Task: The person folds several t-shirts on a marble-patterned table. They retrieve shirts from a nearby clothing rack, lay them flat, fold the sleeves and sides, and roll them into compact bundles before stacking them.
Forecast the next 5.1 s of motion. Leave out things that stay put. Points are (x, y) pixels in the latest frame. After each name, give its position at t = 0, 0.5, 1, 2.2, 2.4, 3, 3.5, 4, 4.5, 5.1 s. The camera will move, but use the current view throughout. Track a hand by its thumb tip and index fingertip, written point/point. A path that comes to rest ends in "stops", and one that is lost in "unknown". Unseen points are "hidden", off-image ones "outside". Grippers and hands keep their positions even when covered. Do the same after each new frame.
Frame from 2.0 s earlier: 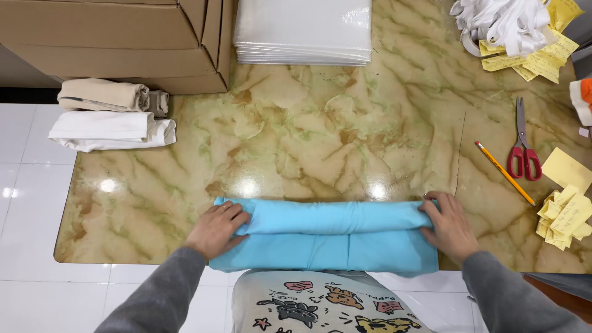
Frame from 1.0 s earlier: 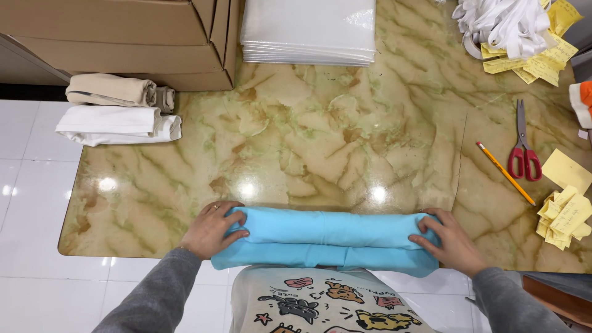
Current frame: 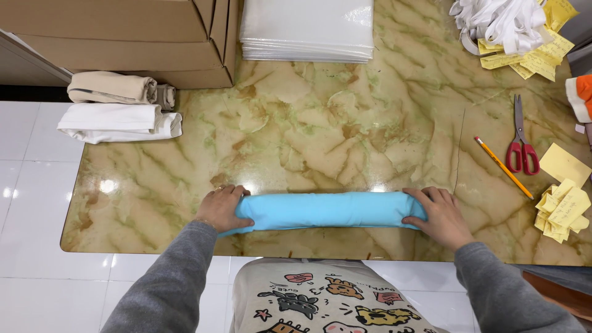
light blue t-shirt: (326, 210) (329, 204) (378, 189) (266, 172) (171, 174) (118, 151) (121, 146) stops
left hand: (251, 224)/(246, 197) (290, 187)/(282, 172) (380, 213)/(390, 175) (223, 191)/(241, 169) (135, 195)/(140, 173) (95, 170)/(85, 138) (179, 158)/(190, 136) (397, 255)/(420, 251) outside outside
right hand: (405, 220)/(406, 189) (340, 208)/(324, 200) (354, 210)/(338, 203) (305, 164)/(307, 168) (216, 167)/(223, 171) (165, 144)/(184, 145) (316, 169)/(310, 163) outside outside unknown

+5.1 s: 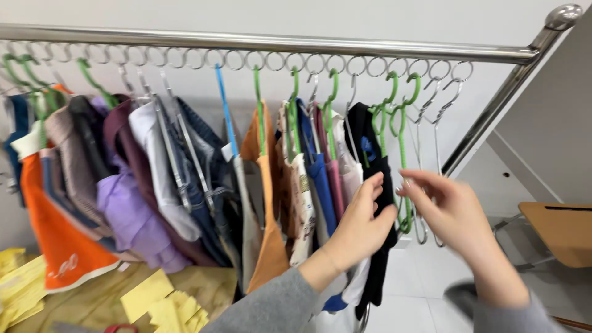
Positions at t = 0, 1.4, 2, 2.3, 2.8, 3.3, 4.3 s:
black printed t-shirt: (377, 199) (399, 218) (388, 257) (384, 289) outside outside hidden
green plastic hanger: (381, 120) (443, 193) (395, 160) (397, 162) hidden hidden hidden
left hand: (392, 206)/(381, 175) (421, 228)/(399, 248) (375, 237)/(375, 239) (370, 270)/(371, 267) outside outside unknown
right hand: (407, 186)/(397, 177) (390, 149)/(400, 165) (379, 130)/(393, 146) (438, 257)/(430, 255) outside outside outside

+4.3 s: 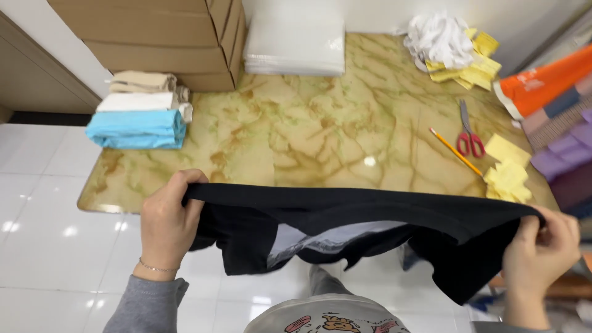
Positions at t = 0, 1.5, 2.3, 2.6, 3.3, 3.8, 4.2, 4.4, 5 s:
black printed t-shirt: (356, 227) (324, 156) (326, 154) (325, 150) (322, 162) (323, 170) (323, 180) (322, 179) (322, 188)
left hand: (196, 190)/(202, 184) (208, 155)/(200, 160) (284, 136)/(276, 136) (297, 140)/(290, 137) (252, 119)/(253, 114) (258, 129)/(253, 125) (247, 150)/(249, 144) (262, 166)/(253, 159) (247, 165)/(253, 160)
right hand: (536, 217)/(528, 208) (421, 155)/(428, 164) (407, 121)/(408, 120) (352, 119)/(346, 122) (392, 126)/(393, 120) (387, 137)/(389, 124) (399, 150)/(394, 144) (392, 165)/(391, 159) (396, 174)/(395, 168)

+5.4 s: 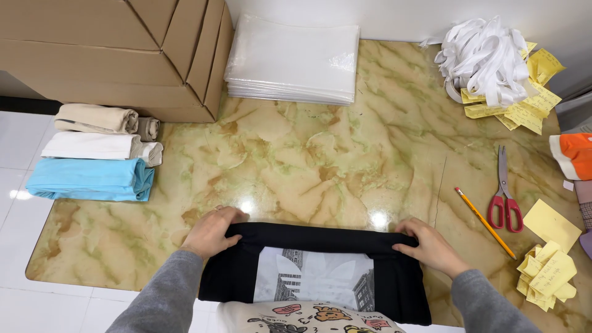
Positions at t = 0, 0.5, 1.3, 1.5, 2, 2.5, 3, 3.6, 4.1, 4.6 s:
black printed t-shirt: (314, 268) (315, 280) (314, 266) (315, 264) (312, 272) (309, 272) (314, 270) (313, 276) (318, 263) (318, 253)
left hand: (238, 238)/(243, 219) (237, 267)/(235, 256) (235, 236)/(233, 231) (238, 230)/(239, 213) (236, 248)/(234, 240) (237, 257)/(231, 242) (235, 250)/(235, 233) (240, 261)/(238, 243) (244, 269)/(238, 260) (244, 286)/(237, 266)
right hand: (395, 247)/(397, 238) (396, 280)/(408, 267) (397, 243)/(401, 231) (397, 238)/(397, 222) (398, 256)/(400, 249) (391, 270)/(401, 252) (398, 247)/(397, 230) (392, 251)/(390, 233) (393, 252)/(397, 245) (397, 252)/(397, 242)

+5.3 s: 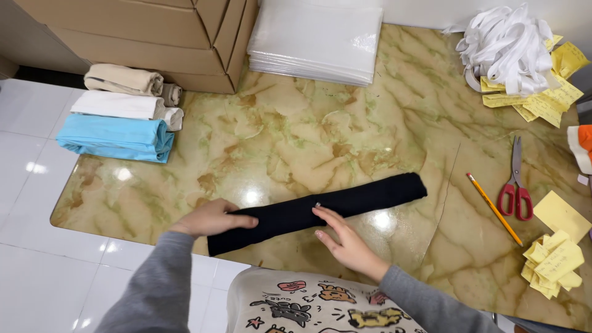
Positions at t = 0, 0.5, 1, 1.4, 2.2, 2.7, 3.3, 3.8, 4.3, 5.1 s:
black printed t-shirt: (314, 212) (376, 190) (380, 195) (290, 191) (117, 170) (111, 168) (111, 154) stops
left hand: (260, 224)/(244, 224) (390, 218)/(384, 184) (361, 207)/(381, 195) (266, 204)/(283, 188) (80, 180)/(91, 163) (93, 190)/(98, 163) (256, 175)/(276, 169) outside outside unknown
right hand: (318, 235)/(311, 212) (365, 198)/(348, 197) (460, 209)/(456, 216) (319, 170)/(319, 176) (153, 164)/(171, 165) (162, 161)/(173, 161) (412, 263)/(413, 254) outside outside unknown

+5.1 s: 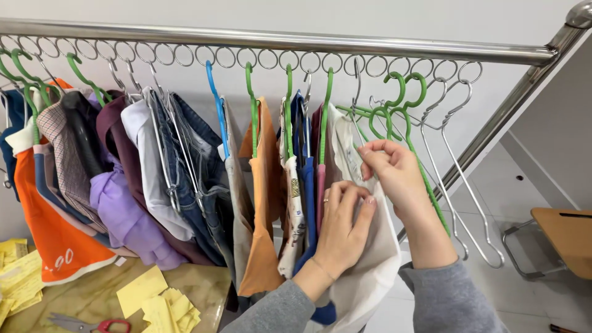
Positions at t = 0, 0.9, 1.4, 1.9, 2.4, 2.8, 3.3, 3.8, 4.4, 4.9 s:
white Happy Holiday t-shirt: (370, 231) (345, 259) (344, 282) outside outside outside outside outside outside outside
metal wire hanger: (359, 128) (399, 156) (368, 159) (379, 190) hidden hidden hidden hidden hidden hidden
left hand: (371, 200)/(369, 203) (356, 223)/(357, 224) (347, 250)/(351, 248) outside outside outside outside unknown
right hand: (362, 150)/(357, 149) (389, 135)/(389, 142) (365, 143)/(363, 150) outside outside outside outside outside outside outside

